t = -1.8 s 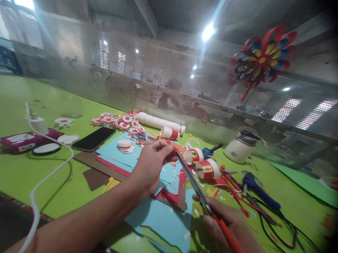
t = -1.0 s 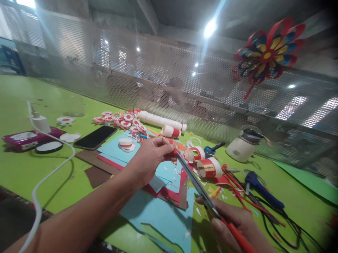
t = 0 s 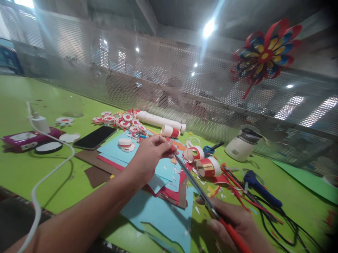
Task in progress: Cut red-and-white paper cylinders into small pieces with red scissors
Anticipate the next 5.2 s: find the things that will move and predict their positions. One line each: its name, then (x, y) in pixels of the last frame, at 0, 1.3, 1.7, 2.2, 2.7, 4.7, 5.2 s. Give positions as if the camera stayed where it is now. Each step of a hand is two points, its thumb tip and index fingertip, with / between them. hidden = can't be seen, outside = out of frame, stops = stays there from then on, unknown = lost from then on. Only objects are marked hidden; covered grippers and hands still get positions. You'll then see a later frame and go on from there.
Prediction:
left hand: (175, 143)/(169, 148) (178, 144)/(175, 150) (179, 143)/(175, 150) (178, 144)/(175, 150) stops
right hand: (204, 221)/(197, 217) (206, 213)/(195, 200) (205, 213)/(194, 202) (203, 215)/(194, 207) (210, 216)/(193, 209) (212, 226)/(198, 217) (212, 223)/(197, 212)

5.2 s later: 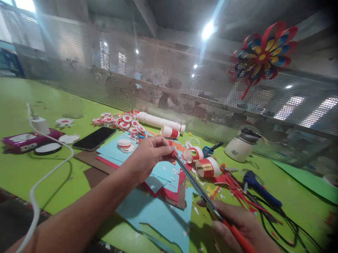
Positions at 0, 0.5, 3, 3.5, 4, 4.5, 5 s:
scissors with red and yellow handles: (214, 209) (211, 209) (210, 205) (208, 207) (207, 208) stops
small red-and-white paper piece: (173, 151) (170, 148) (172, 143) stops
right hand: (210, 223)/(195, 212) (207, 223)/(198, 216) (208, 211)/(195, 205) unknown

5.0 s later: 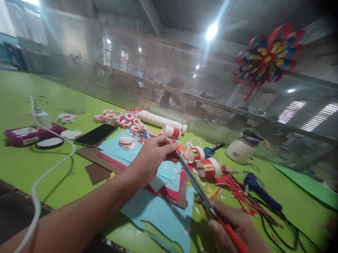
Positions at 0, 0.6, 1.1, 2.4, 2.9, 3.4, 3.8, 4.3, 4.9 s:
scissors with red and yellow handles: (210, 209) (211, 210) (211, 210) (212, 209) (212, 209) (211, 209) (209, 210) (212, 196) (213, 191)
small red-and-white paper piece: (175, 143) (174, 144) (175, 145) (175, 146) (176, 147) (175, 149) (174, 149) (177, 150) (185, 150)
left hand: (181, 144)/(176, 150) (180, 145)/(175, 150) (180, 145)/(175, 150) (181, 146)/(175, 151) (180, 146)/(175, 151) (179, 145)/(174, 151) (176, 145)/(173, 149) (179, 145)/(176, 150) (188, 155)/(184, 156)
right hand: (207, 219)/(193, 210) (206, 220)/(197, 220) (207, 221)/(195, 214) (207, 221)/(195, 216) (207, 221)/(198, 224) (205, 221)/(198, 222) (205, 225)/(196, 219) (210, 204)/(202, 200) (215, 201)/(202, 195)

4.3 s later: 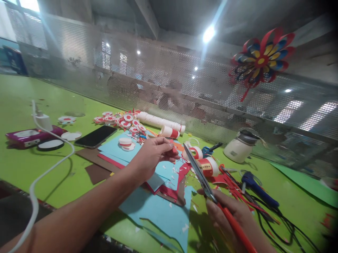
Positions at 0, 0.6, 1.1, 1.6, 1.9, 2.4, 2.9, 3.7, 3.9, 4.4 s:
scissors with red and yellow handles: (209, 194) (210, 189) (208, 190) (204, 184) (200, 190) (196, 191) (196, 191) stops
small red-and-white paper piece: (174, 150) (181, 149) (184, 150) (167, 143) (160, 141) (159, 140) (162, 142) (154, 135) (150, 132) (152, 134)
left hand: (176, 145)/(173, 149) (185, 154)/(181, 155) (186, 157)/(183, 158) (169, 144)/(168, 145) (161, 143)/(160, 143) (161, 143)/(159, 145) (164, 147)/(161, 147) (155, 137)/(155, 137) (151, 135)/(151, 136) (152, 136)/(153, 137)
right hand: (206, 200)/(199, 197) (210, 197)/(199, 192) (210, 200)/(198, 200) (202, 196)/(200, 185) (198, 203)/(200, 191) (201, 205)/(199, 194) (197, 206)/(197, 194) (172, 171)/(172, 165) (158, 160)/(159, 155) (155, 158)/(157, 156)

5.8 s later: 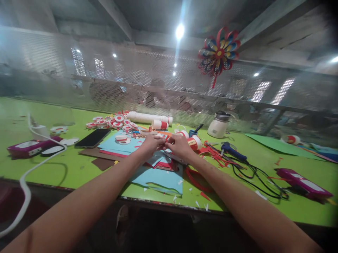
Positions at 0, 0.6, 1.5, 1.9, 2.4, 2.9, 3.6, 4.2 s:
right hand: (166, 144)/(168, 145) (168, 142)/(170, 143) (169, 140)/(174, 143) (170, 137)/(174, 142) (171, 136)/(173, 140) (171, 138)/(172, 140) (177, 133)/(178, 136) (174, 137)/(175, 140)

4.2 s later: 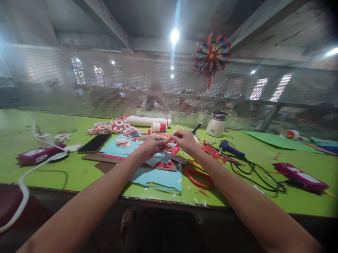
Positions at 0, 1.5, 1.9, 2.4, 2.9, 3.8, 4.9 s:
right hand: (172, 137)/(172, 141) (173, 132)/(174, 132) (173, 133)/(173, 132) (171, 134)/(171, 134) (169, 135)/(170, 135) (172, 135)/(173, 134) (174, 133)/(174, 132)

